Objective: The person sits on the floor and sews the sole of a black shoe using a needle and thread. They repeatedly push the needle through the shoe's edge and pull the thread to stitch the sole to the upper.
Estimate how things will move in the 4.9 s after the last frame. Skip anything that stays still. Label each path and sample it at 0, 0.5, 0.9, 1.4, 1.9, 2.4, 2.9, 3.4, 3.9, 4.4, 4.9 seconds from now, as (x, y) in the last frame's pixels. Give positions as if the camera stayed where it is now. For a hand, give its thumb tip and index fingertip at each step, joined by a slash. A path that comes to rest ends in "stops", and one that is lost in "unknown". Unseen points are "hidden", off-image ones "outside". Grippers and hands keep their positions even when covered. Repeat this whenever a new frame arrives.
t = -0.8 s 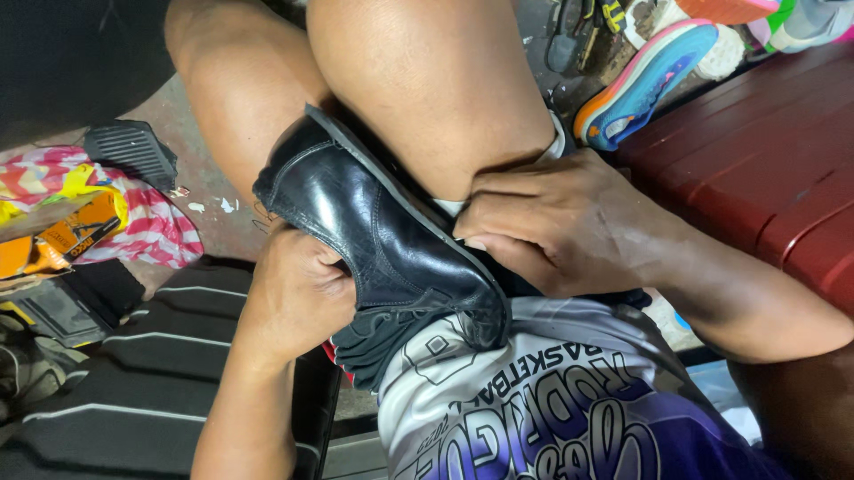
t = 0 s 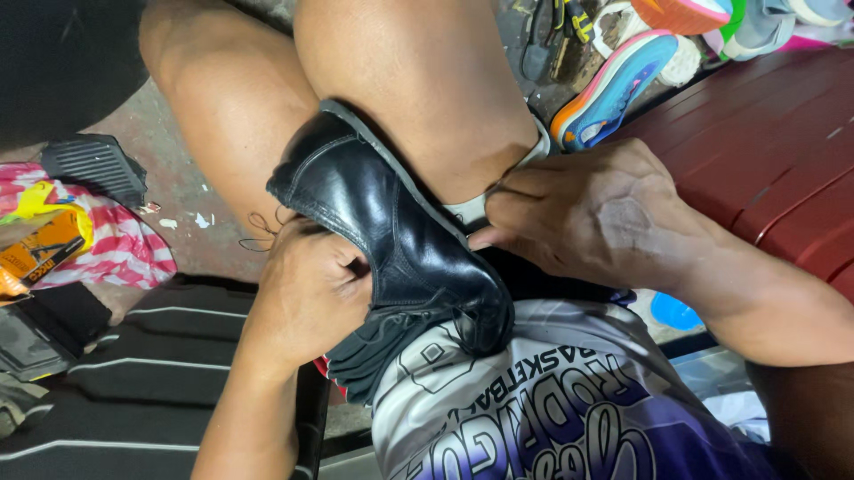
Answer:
black leather shoe: (391, 233) (398, 220) (400, 225) (388, 204) (374, 232) (357, 230) (375, 229) (386, 228) (361, 210) (363, 200) (365, 198)
stitching awl needle: hidden hidden hidden hidden (451, 271) (538, 269) (591, 177) (635, 271) (499, 272) (495, 276) (492, 280)
black sewing thread: (263, 233) (285, 203) (297, 211) (317, 225) (426, 276) (438, 292) (437, 283) (436, 273) (434, 263) (467, 174) (461, 192)
left hand: (377, 258)/(379, 260) (378, 258)/(355, 263) (350, 251)/(336, 241) (498, 240)/(500, 224) (361, 307)/(317, 256) (464, 311)/(456, 189) (441, 284)/(387, 192) (437, 270)/(364, 197) (482, 296)/(462, 172) (522, 293)/(465, 132) (513, 284)/(476, 150)
right hand: (483, 248)/(529, 223) (509, 215)/(553, 195) (531, 216)/(571, 201) (511, 266)/(552, 234) (452, 264)/(446, 248) (486, 311)/(484, 287) (563, 187)/(587, 182) (574, 306)/(601, 303) (459, 283)/(467, 259) (583, 110)/(583, 76) (517, 261)/(487, 231)

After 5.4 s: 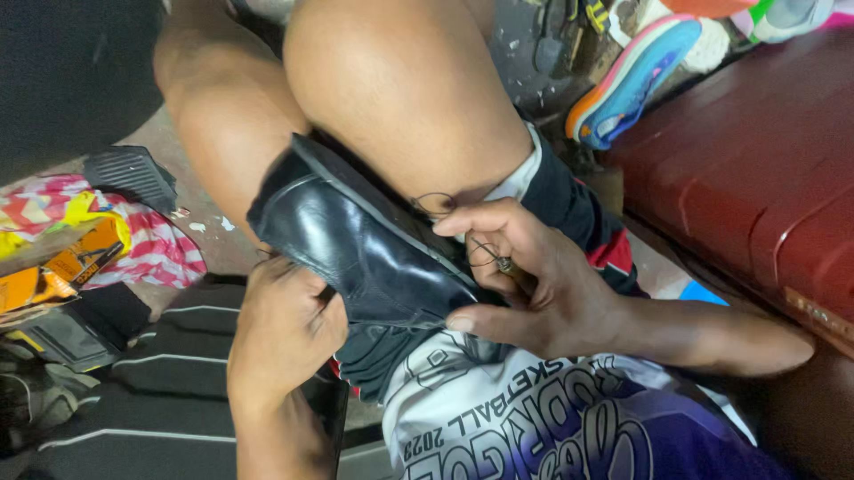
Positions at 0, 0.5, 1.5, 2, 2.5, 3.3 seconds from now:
stitching awl needle: (504, 264) (482, 265) (424, 224) (485, 185) (558, 138) hidden
black sewing thread: (454, 227) (448, 243) hidden hidden (262, 236) (250, 229)
left hand: (332, 280)/(339, 269) (209, 264)/(190, 319) (384, 281)/(370, 268) (338, 266)/(311, 293) (359, 294)/(370, 273) (401, 284)/(389, 247)
right hand: (461, 326)/(450, 231) (434, 316)/(424, 240) (472, 232)/(420, 197) (549, 198)/(555, 206) (564, 165)/(553, 204) (454, 222)/(472, 231)

